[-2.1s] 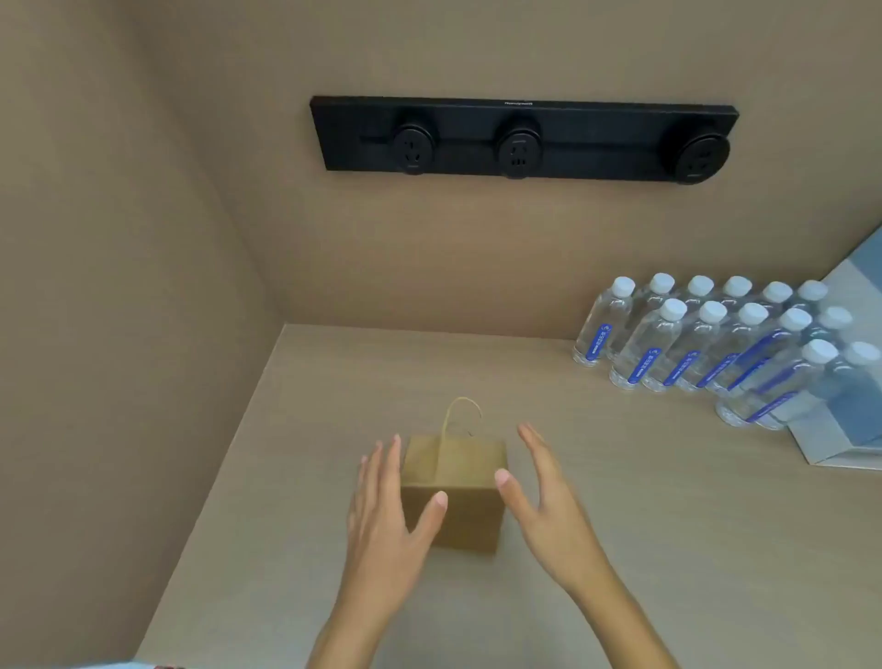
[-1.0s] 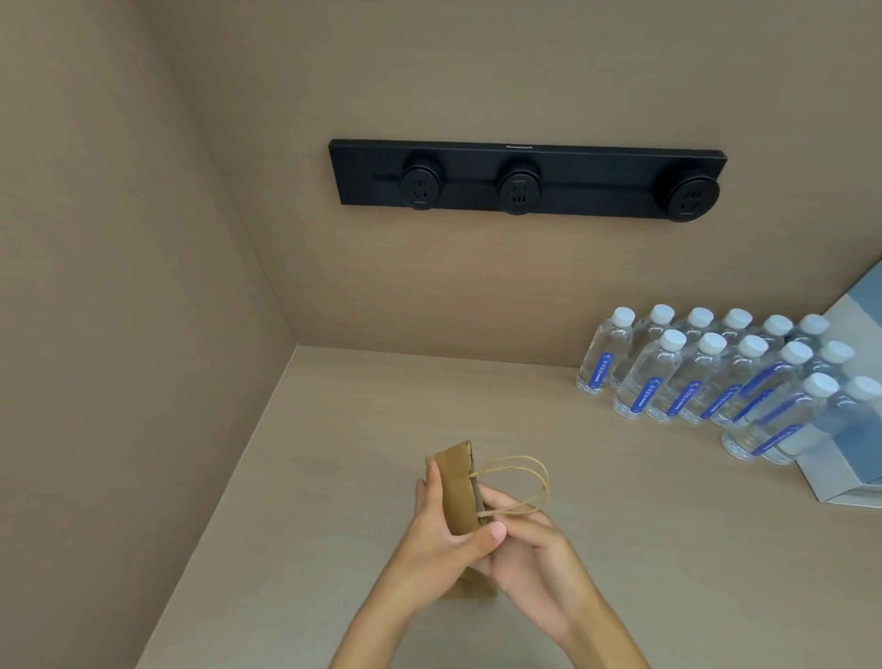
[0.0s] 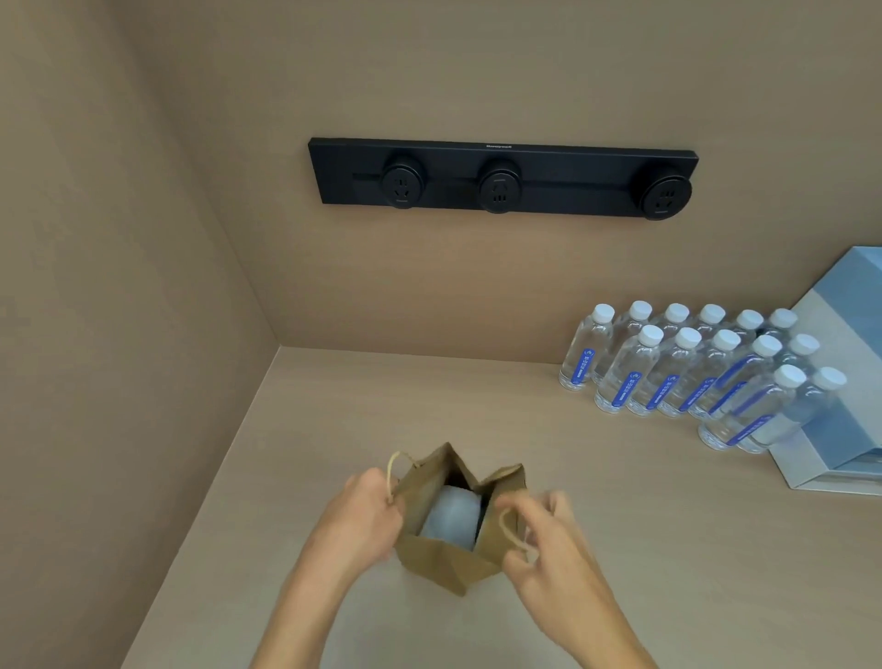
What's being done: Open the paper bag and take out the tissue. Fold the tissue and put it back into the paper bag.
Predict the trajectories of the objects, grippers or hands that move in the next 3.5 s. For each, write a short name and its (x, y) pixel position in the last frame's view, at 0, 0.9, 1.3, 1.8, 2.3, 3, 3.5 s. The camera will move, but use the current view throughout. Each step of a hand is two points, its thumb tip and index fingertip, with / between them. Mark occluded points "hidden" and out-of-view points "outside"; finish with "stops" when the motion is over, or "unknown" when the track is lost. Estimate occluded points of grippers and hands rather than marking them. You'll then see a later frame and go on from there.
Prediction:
brown paper bag: (459, 524) (456, 543) (490, 548) (496, 547) (478, 548) (505, 541) (505, 541)
white tissue: (452, 517) (452, 517) (452, 517) (438, 559) (391, 487) (556, 385) (604, 383)
left hand: (389, 501)/(383, 521) (406, 545)/(420, 529) (417, 574)/(448, 492) (429, 566)/(450, 483) (443, 523)/(458, 463) (506, 378)/(519, 366) (488, 383)/(507, 373)
right hand: (518, 554)/(488, 518) (517, 538)/(501, 549) (495, 558)/(487, 546) (477, 520)/(482, 524) (506, 456)/(507, 456) (542, 377)/(529, 354) (606, 378)/(563, 366)

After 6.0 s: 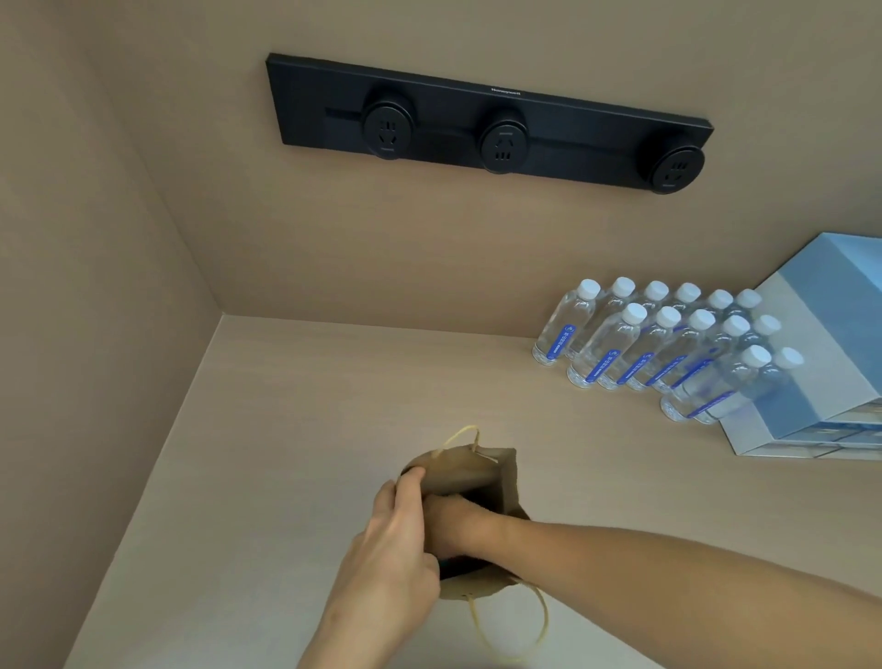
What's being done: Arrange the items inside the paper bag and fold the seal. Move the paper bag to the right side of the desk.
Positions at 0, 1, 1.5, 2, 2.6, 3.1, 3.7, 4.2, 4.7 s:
brown paper bag: (467, 521) (468, 518) (463, 510) (471, 524) (482, 524) (476, 518) (483, 521) (485, 547) (472, 551)
paper cup: hidden hidden (430, 540) (444, 547) (440, 536) (441, 541) (458, 531) hidden hidden
thin black straw: hidden hidden hidden (454, 526) hidden hidden (472, 538) hidden hidden
left hand: (412, 549)/(416, 455) (414, 546)/(420, 455) (409, 545)/(410, 455) (416, 547)/(435, 462) (418, 550)/(443, 463) (437, 528)/(464, 465) (412, 497)/(419, 457) (457, 538)/(462, 517) (445, 542)/(444, 538)
right hand: (427, 545)/(429, 530) (417, 533)/(411, 524) (453, 539)/(459, 542) (489, 509)/(487, 508) (480, 528)/(481, 512) (467, 534)/(463, 523) (564, 526)/(546, 470) (513, 538)/(516, 532) (508, 545)/(511, 530)

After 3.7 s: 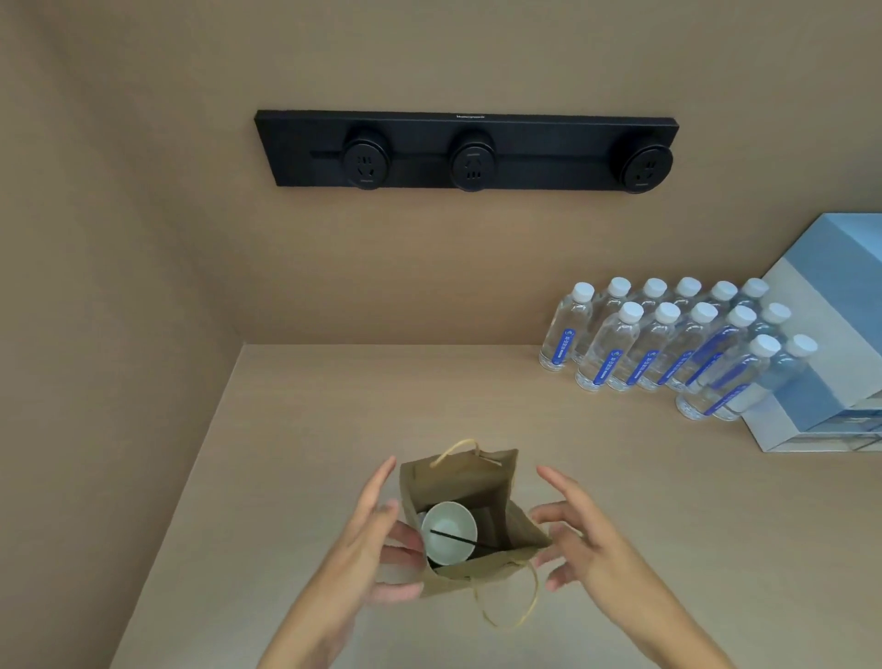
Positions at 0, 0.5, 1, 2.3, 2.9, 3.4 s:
brown paper bag: (471, 523) (475, 548) (470, 555) outside outside outside
left hand: (402, 501)/(409, 463) (450, 541)/(455, 521) (445, 547)/(443, 543) outside outside outside
right hand: (555, 526)/(534, 471) (503, 539)/(508, 533) (508, 549)/(508, 533) outside outside outside

